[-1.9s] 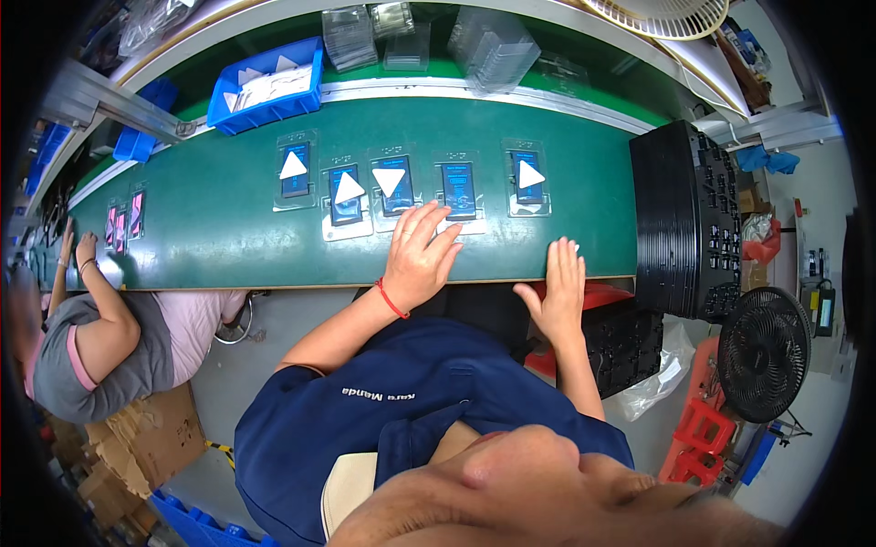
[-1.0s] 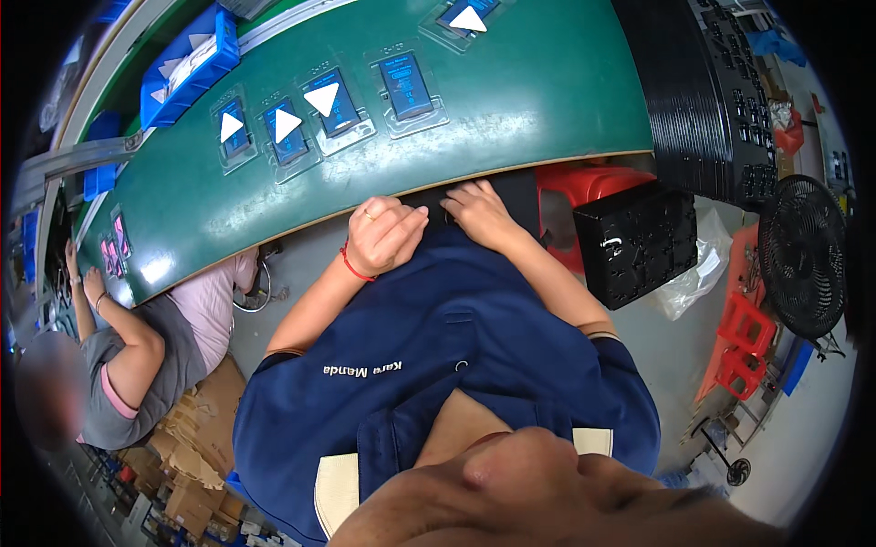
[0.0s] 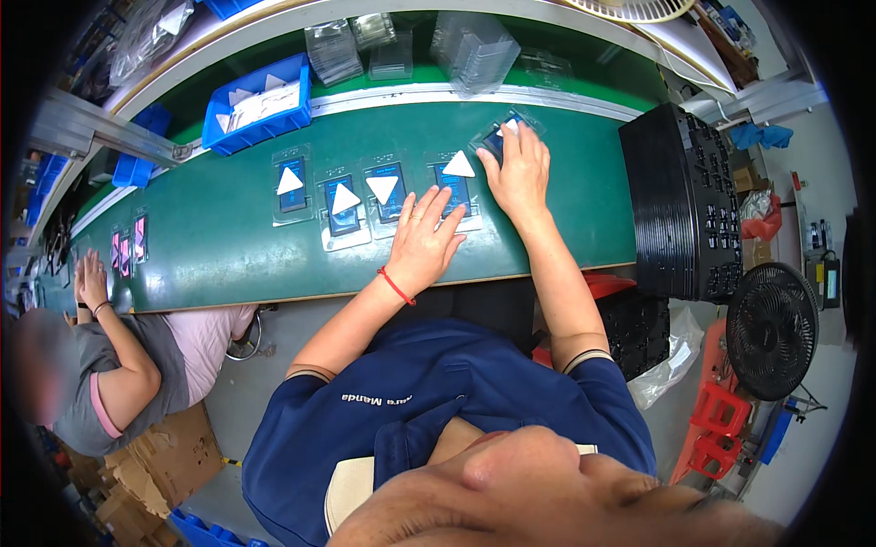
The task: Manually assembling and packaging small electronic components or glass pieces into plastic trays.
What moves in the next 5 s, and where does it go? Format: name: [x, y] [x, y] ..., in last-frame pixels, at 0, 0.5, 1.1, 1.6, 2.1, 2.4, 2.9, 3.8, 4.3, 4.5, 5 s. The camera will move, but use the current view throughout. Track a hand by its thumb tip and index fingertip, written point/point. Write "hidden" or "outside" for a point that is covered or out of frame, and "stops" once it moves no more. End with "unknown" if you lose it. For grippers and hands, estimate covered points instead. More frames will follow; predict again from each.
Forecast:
clear pack with blue battery and white triangle: [290, 185] [290, 185] [272, 193] [172, 243] [153, 242] stops
clear pack with blue battery and white triangle: [341, 206] [341, 206] [317, 200] [192, 238] [173, 244] stops
clear pack with blue battery and white triangle: [387, 191] [387, 191] [387, 191] [212, 221] [194, 224] stops
clear pack with blue battery: [453, 189] [450, 186] [420, 181] [249, 210] [223, 210] stops
clear pack with blue battery and white triangle: [505, 137] [501, 169] [460, 176] [277, 195] [254, 206] stops
white triangular piece: [458, 165] [458, 165] [425, 187] [250, 215] [235, 215] [224, 215] stops
black molded plastic tray: [712, 205] [712, 205] [712, 205] [712, 205] [719, 208] [711, 203] [736, 309] [626, 333] [645, 341] stops
left hand: [460, 237]/[462, 212] [463, 227]/[465, 170] [374, 206]/[316, 172] [205, 238]/[184, 226] [251, 190]/[235, 164] [436, 259]/[456, 233] [443, 255]/[459, 231] [438, 251]/[455, 228] [471, 250]/[480, 227] [474, 242]/[481, 220] [484, 213]/[480, 160]
right hand: [480, 154]/[501, 130] [485, 223]/[485, 173] [441, 234]/[429, 187] [265, 255]/[244, 216] [644, 171]/[662, 148] [676, 213]/[689, 188] [702, 316]/[717, 316] [619, 291]/[625, 299] [541, 204]/[546, 184] [526, 86]/[571, 70] [480, 173]/[514, 141]

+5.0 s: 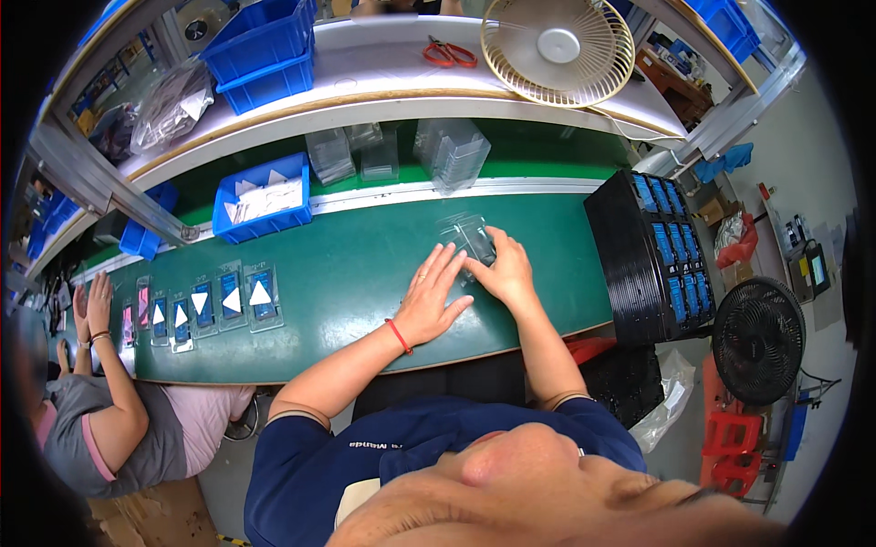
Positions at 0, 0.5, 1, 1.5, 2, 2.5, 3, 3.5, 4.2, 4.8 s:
clear plastic blister tray: [458, 243] [422, 271] [400, 269] [421, 272] [421, 272] [421, 272] [421, 272] [421, 272] [396, 272] [384, 275]
clear plastic blister tray: [475, 239] [459, 265] stops
clear plastic blister tray: hidden hidden hidden hidden hidden hidden hidden [486, 250] [467, 275] [467, 275]
clear plastic blister tray: hidden hidden hidden hidden hidden [570, 268] [583, 263] [583, 263] [552, 255] [537, 260]
thin stack of clear plastic trays: hidden hidden [486, 150] [539, 195] [479, 257] [482, 265] [469, 263] [425, 220] [389, 174] [389, 174]
left hand: [469, 299]/[463, 252] [473, 301]/[469, 263] [470, 298]/[465, 270] [481, 259]/[481, 251] [471, 255]/[466, 257] [468, 260]/[467, 264] [463, 261]/[463, 266] [400, 206]/[404, 212] [453, 306]/[434, 278] [409, 287]/[401, 275]
right hand: [463, 263]/[491, 229] [464, 177]/[502, 147] [483, 173]/[512, 143] [529, 218]/[561, 199] [479, 283]/[492, 257] [537, 277]/[559, 267] [509, 284]/[537, 257] [477, 267]/[494, 245] [522, 267]/[552, 244] [700, 281]/[708, 274]

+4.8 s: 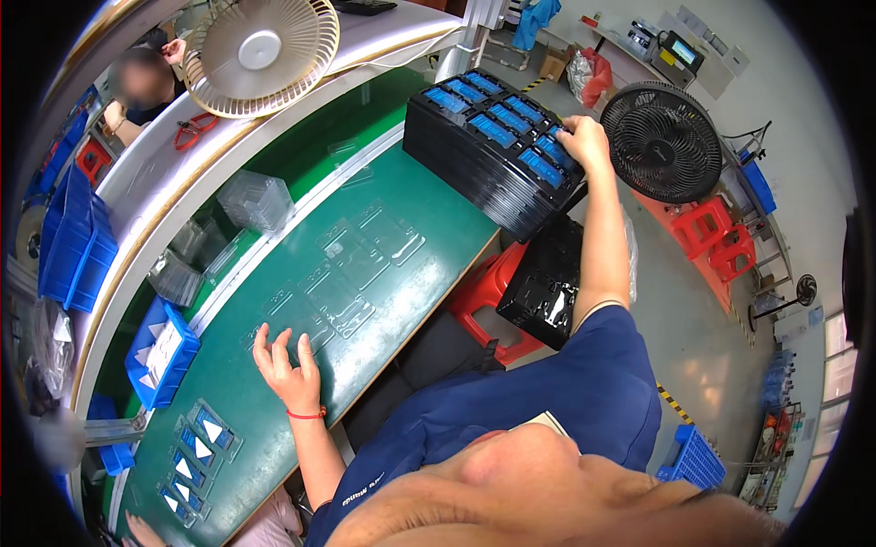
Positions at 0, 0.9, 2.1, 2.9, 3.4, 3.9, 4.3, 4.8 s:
blue-labeled phone battery: hidden hidden hidden hidden [288, 334] [275, 356] [266, 357] [266, 357]
blue-labeled phone battery: hidden hidden hidden hidden [278, 388] [271, 401] [295, 373] [299, 319]
blue-labeled phone battery: hidden hidden hidden hidden hidden hidden [284, 390] [304, 355]
blue-labeled phone battery: hidden hidden hidden hidden hidden hidden [273, 398] [292, 369]
blue-labeled phone battery: [561, 134] [549, 140] [484, 117] [362, 288] [267, 394] [263, 412] [276, 398] [296, 371]
left hand: [301, 338]/[288, 334] [290, 343]/[289, 346] [292, 344]/[291, 347] [393, 319]/[362, 274] [298, 388]/[285, 369] [287, 404]/[272, 386] [306, 385]/[293, 371] [322, 361]/[308, 338]
right hand: [559, 134]/[564, 122] [550, 153]/[557, 136] [484, 135]/[495, 114] [351, 299]/[351, 282] [287, 323]/[276, 309] [281, 347]/[273, 332] [309, 370]/[277, 347] [315, 319]/[291, 295]

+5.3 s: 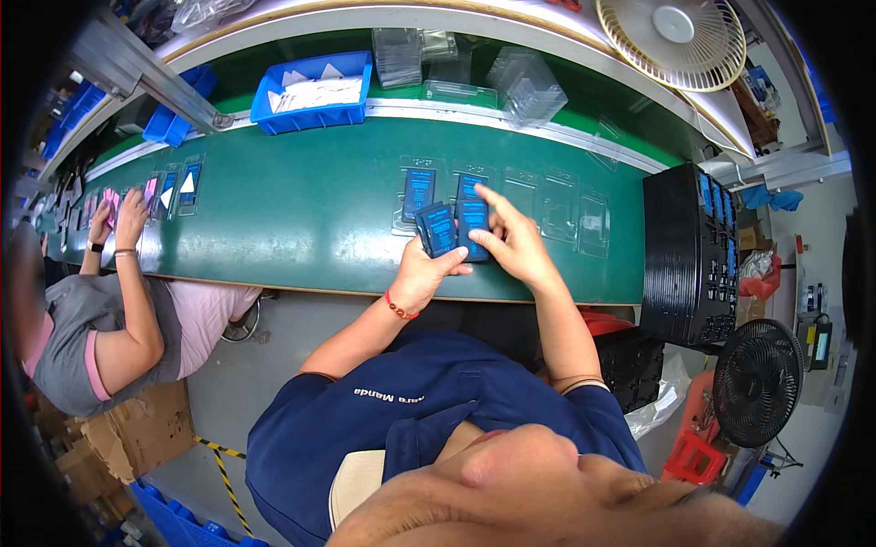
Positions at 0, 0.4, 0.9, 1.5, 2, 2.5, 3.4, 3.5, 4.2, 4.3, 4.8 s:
clear plastic blister tray: [593, 222] [593, 222] [593, 222] [593, 222] [593, 222] [593, 222] [534, 203] stops
blue-labeled phone battery: [474, 230] [522, 206] [527, 203] [442, 195] stops
blue-labeled phone battery: [441, 231] [483, 237] [496, 234] [559, 210] [487, 192] stops
blue-labeled phone battery: [430, 230] [473, 233] [473, 235] [526, 235] [546, 226] [590, 230] [534, 200] stops
white triangular piece: hidden hidden hidden hidden hidden hidden hidden hidden [306, 85] [294, 76] [358, 177]
left hand: [462, 248]/[460, 223] [489, 254]/[492, 230] [493, 258]/[494, 236] [533, 249]/[536, 238] [540, 250]/[517, 197] [535, 269]/[547, 231] [434, 191]/[435, 157] [407, 162]/[403, 133] [310, 91]/[303, 84] [305, 82]/[301, 81] [362, 178]/[363, 171]
right hand: [473, 234]/[479, 188] [517, 215]/[523, 183] [513, 221]/[528, 187] [550, 217]/[560, 192] [549, 235]/[569, 202] [585, 235]/[596, 212] [539, 210]/[540, 185] [537, 209]/[538, 185] [533, 206]/[534, 182] [534, 206]/[538, 182] [376, 187]/[374, 166]

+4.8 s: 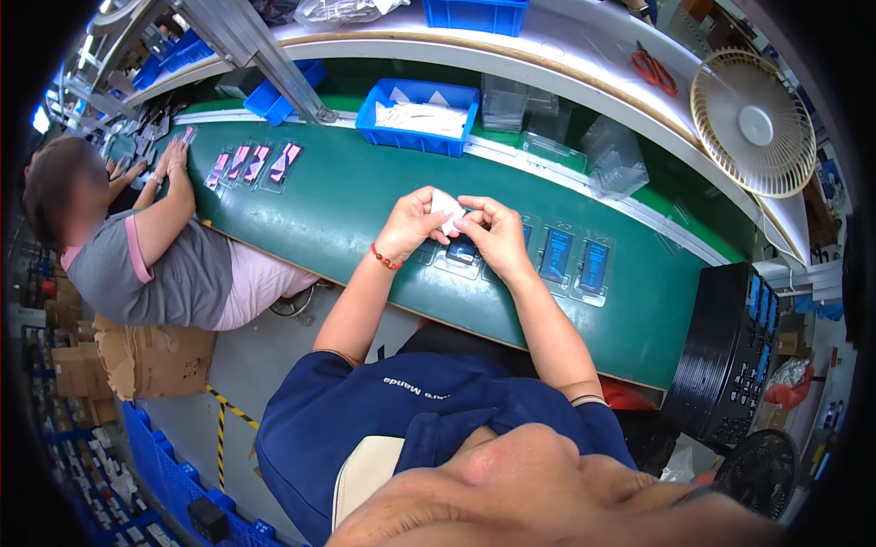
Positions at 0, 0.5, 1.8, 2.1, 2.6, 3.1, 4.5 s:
clear plastic blister tray: [424, 224] [424, 224] [424, 224] [424, 224] [424, 224] [425, 226] [302, 182]
clear plastic blister tray: [463, 252] [463, 252] [463, 252] [463, 252] [463, 252] [471, 233] [330, 189]
clear plastic blister tray: [593, 268] [593, 268] [593, 268] [593, 268] [593, 268] [595, 265] [439, 218]
blue-labeled phone battery: [424, 223] [424, 223] [424, 223] [424, 223] [424, 223] [425, 224] [302, 182]
blue-labeled phone battery: [463, 249] [463, 249] [463, 249] [463, 249] [463, 249] [473, 232] [330, 189]
blue-labeled phone battery: [593, 267] [593, 267] [593, 267] [593, 267] [593, 267] [595, 264] [439, 218]
white triangular piece: [446, 211] [451, 242] [424, 234] [424, 234] [424, 234] [421, 234] [300, 188]
white triangular piece: hidden hidden [464, 239] [464, 239] [464, 239] [466, 234] [327, 190]
white triangular piece: hidden hidden hidden [525, 231] [548, 249] [399, 204] [399, 204]
white triangular piece: hidden hidden [417, 106] [512, 220] [539, 255] [594, 269] [437, 219]
left hand: [449, 210]/[451, 204] [456, 238]/[454, 232] [428, 117]/[429, 117] [518, 228]/[519, 231] [547, 261]/[543, 268] [493, 248]/[480, 217] [510, 236]/[512, 224]
right hand: [460, 223]/[462, 202] [459, 238]/[457, 220] [526, 251]/[530, 250] [531, 238]/[538, 225] [552, 263]/[556, 256] [573, 280]/[602, 244] [605, 162]/[640, 148]

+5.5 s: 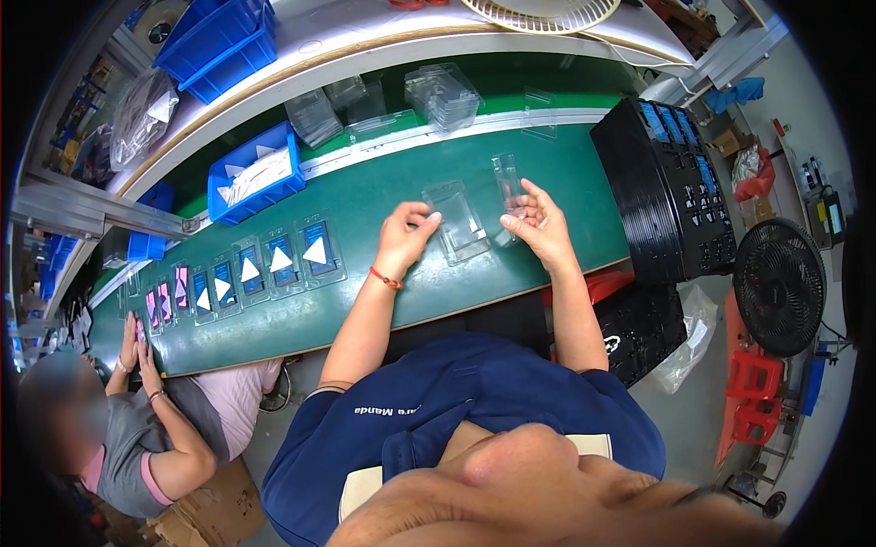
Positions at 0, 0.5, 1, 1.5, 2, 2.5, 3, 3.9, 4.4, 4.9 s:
clear plastic blister tray: [509, 191] [490, 235] [552, 194] [560, 199] [560, 199] [546, 192] [521, 190] stops
clear plastic blister tray: hidden hidden hidden [520, 211] [520, 211] [509, 209] [482, 203] stops
clear plastic blister tray: [458, 223] [466, 203] [486, 219] [439, 209] [455, 199] [462, 225] stops
clear plastic blister tray: hidden hidden [453, 211] [432, 219] [410, 226] stops
bunch of blue-labeled phone batteries: hidden hidden hidden hidden hidden hidden [684, 149] [677, 118] [656, 109] [664, 94]
left hand: [435, 215]/[430, 215] [474, 220]/[478, 223] [478, 209]/[483, 212] [407, 218]/[405, 212] [388, 216]/[391, 222] [381, 227]/[368, 209] [371, 226]/[351, 201] [371, 227]/[363, 213] stops
right hand: [501, 220]/[518, 185] [484, 246]/[492, 206] [538, 209]/[581, 184] [427, 239]/[447, 193] [444, 226]/[462, 190] [505, 247]/[531, 187] [676, 162]/[686, 149] [674, 124]/[685, 122] [656, 123]/[670, 116] [654, 104]/[670, 103]

